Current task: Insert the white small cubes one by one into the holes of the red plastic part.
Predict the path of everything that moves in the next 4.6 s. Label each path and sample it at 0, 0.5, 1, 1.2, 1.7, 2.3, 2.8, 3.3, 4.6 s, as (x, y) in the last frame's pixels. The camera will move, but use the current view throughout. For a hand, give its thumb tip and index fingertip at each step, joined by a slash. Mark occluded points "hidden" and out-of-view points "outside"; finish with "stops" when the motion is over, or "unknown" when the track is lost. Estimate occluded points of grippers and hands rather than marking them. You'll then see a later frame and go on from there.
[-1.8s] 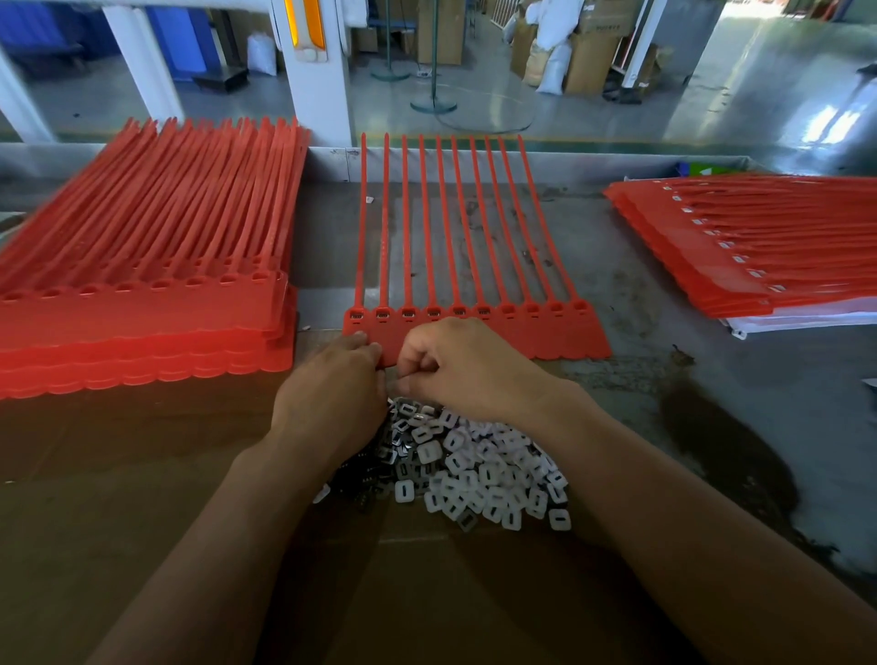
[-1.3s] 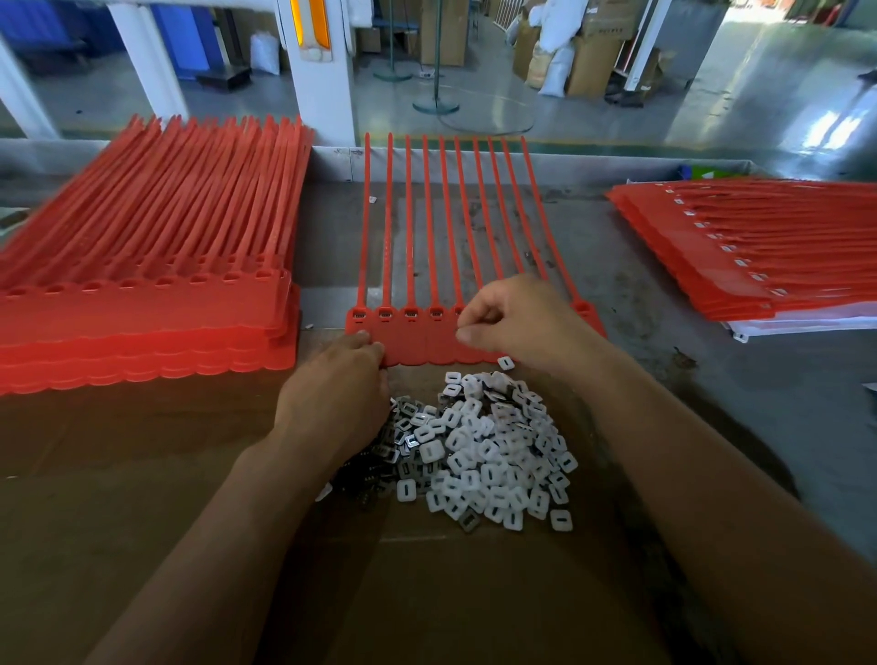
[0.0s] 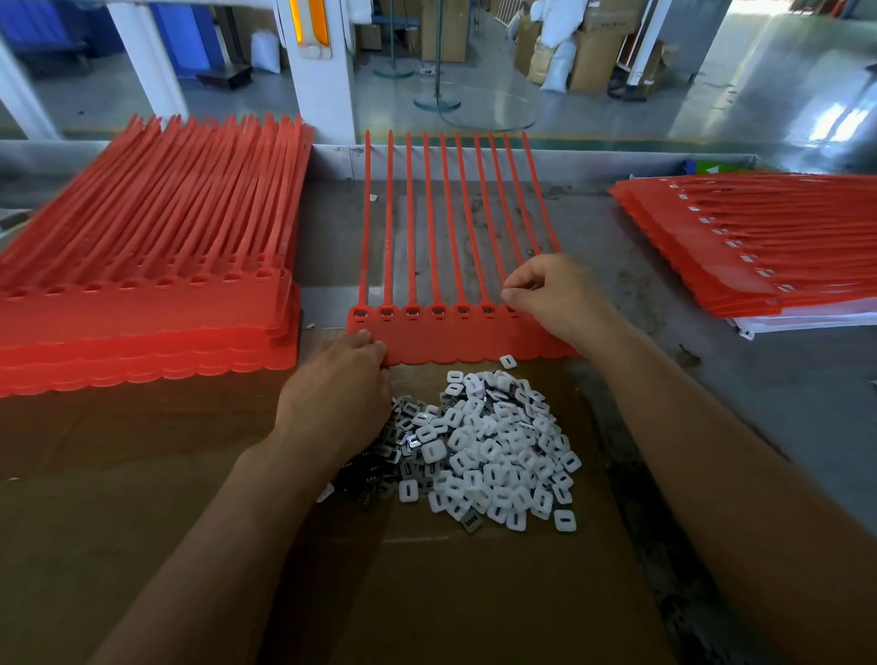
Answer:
small dark metal clip: hidden hidden hidden (407, 383) (484, 335) (549, 295) (548, 290) (544, 292) (535, 304)
right hand: (499, 287)/(496, 288) (397, 400)/(409, 394) (403, 382)/(413, 384) (400, 379)/(405, 383) (505, 302)/(503, 310) (534, 300)/(537, 288) (541, 295)/(536, 281) (546, 288)/(540, 279) (536, 294)/(532, 289)

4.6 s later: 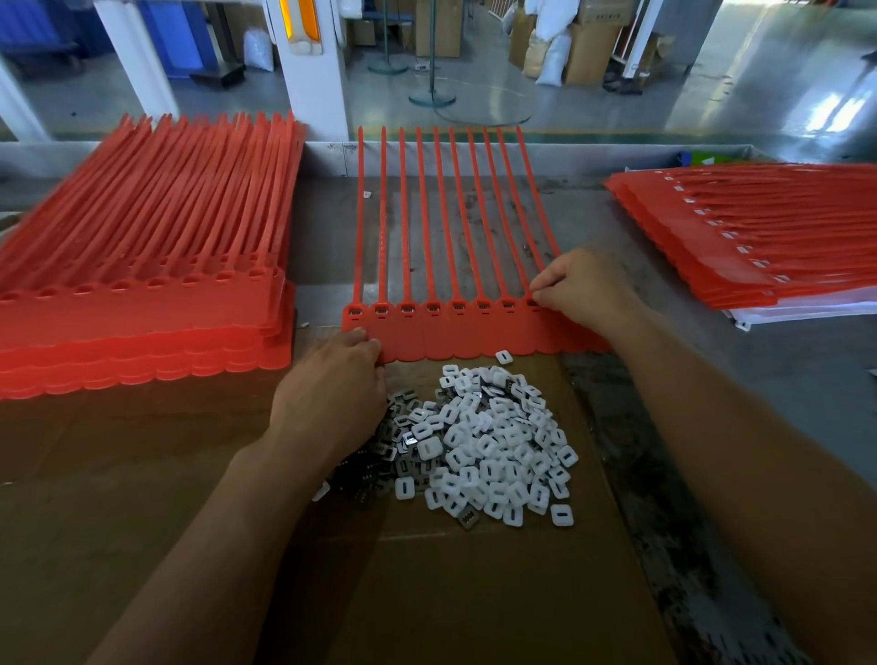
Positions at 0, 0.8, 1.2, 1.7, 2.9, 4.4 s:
small dark metal clip: hidden hidden hidden (507, 296) (563, 285) hidden
right hand: (531, 289)/(527, 283) (403, 380)/(403, 377) (421, 354)/(419, 352) (498, 296)/(507, 296) (564, 280)/(552, 279) (488, 299)/(484, 297)

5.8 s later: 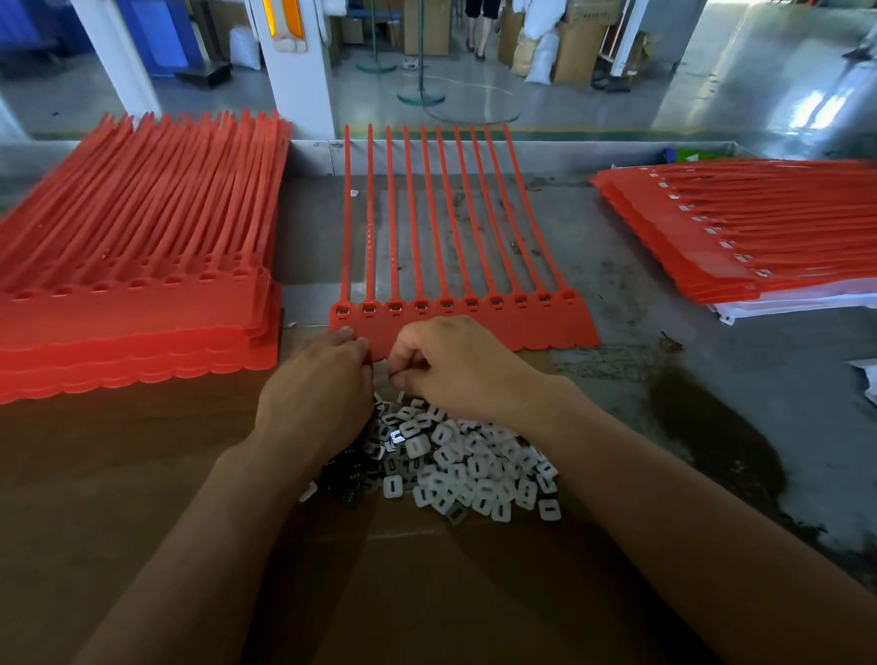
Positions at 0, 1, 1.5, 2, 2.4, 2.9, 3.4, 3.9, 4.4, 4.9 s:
white square plastic insert: (491, 354) (491, 354) (491, 354) (491, 354) (491, 354) (492, 351) (421, 327) (351, 303) (342, 308) (342, 311)
small dark metal clip: (391, 373) (572, 292) (567, 296) stops
left hand: (363, 354)/(368, 357) (364, 354)/(366, 345) stops
right hand: (392, 371)/(387, 372) (572, 288)/(566, 284) (570, 291)/(563, 296) (566, 298)/(568, 289) (510, 309)/(504, 305) (483, 356)/(479, 349) (426, 317)/(421, 309) (354, 291)/(348, 295) (348, 290)/(351, 286) (344, 285)/(345, 283)

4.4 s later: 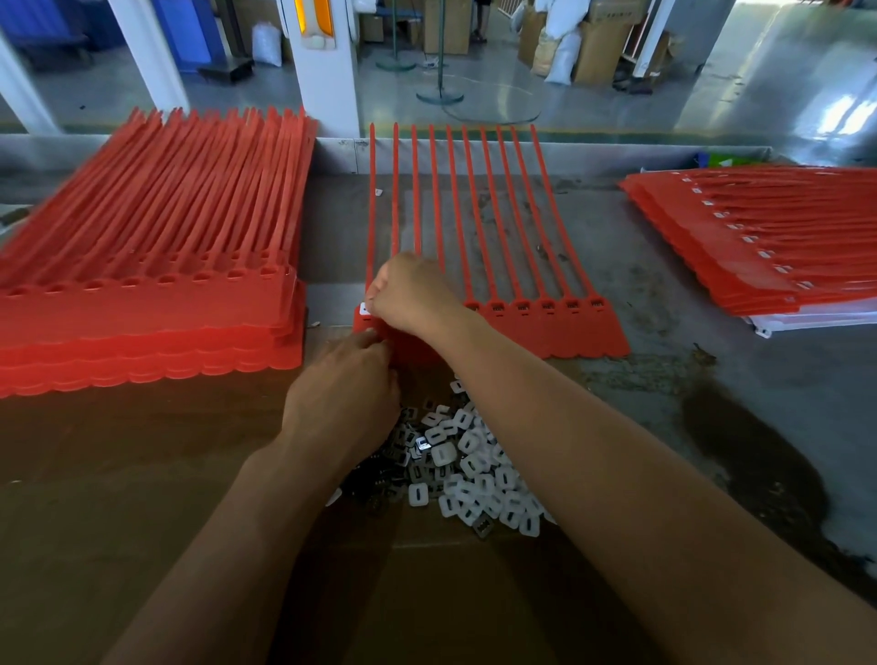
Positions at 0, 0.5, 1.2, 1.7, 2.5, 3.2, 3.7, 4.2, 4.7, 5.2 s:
white square plastic insert: (461, 372) (461, 372) (461, 372) (460, 372) (443, 319) (402, 291) (392, 308) stops
right hand: (372, 290)/(374, 286) (368, 285)/(368, 283) (385, 297)/(379, 292) (458, 365)/(447, 357) (432, 334)/(437, 319) (400, 283)/(395, 283) (400, 289)/(395, 303) (394, 290)/(392, 287) (394, 292)/(402, 280) (409, 306)/(407, 299)

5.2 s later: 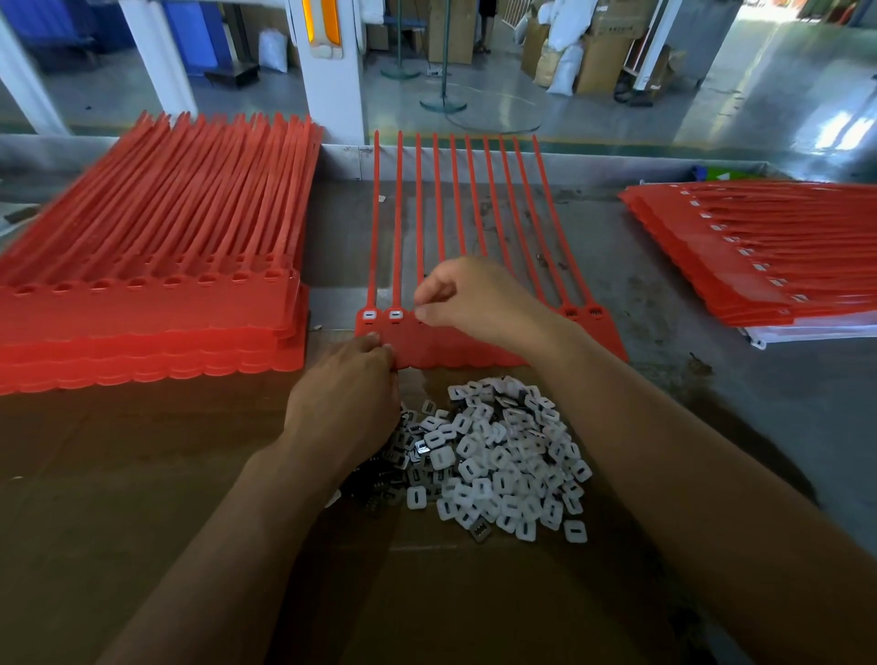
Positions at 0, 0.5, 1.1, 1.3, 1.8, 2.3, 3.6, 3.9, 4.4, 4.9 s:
white square plastic insert: hidden (454, 392) (450, 337) (449, 320) (421, 312) stops
right hand: (410, 311)/(408, 305) (453, 388)/(445, 381) (421, 348)/(443, 358) (434, 324)/(438, 315) (418, 300)/(410, 300) (414, 311)/(410, 300) (427, 321)/(424, 314) (451, 365)/(440, 356) (461, 384)/(454, 384) (462, 383)/(462, 384)

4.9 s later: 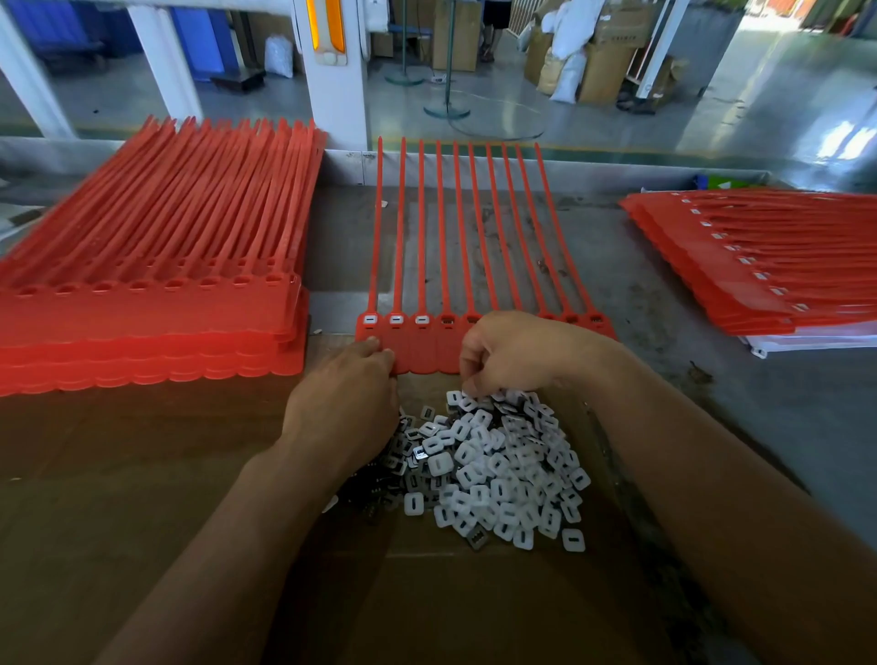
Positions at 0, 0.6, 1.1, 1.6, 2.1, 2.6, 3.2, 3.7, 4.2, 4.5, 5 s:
white square plastic insert: (469, 396) (454, 313) stops
white square plastic insert: hidden hidden hidden hidden hidden hidden hidden (485, 396) (497, 378) (497, 344) (493, 335)
right hand: (462, 389)/(462, 389) (451, 308)/(445, 305) (444, 309)/(441, 316) (443, 309)/(450, 319) (443, 311)/(448, 315) (440, 315)/(443, 310) (480, 362)/(482, 365) (473, 397)/(483, 394) (476, 366)/(476, 365) (482, 332)/(476, 336) (486, 330)/(484, 330)

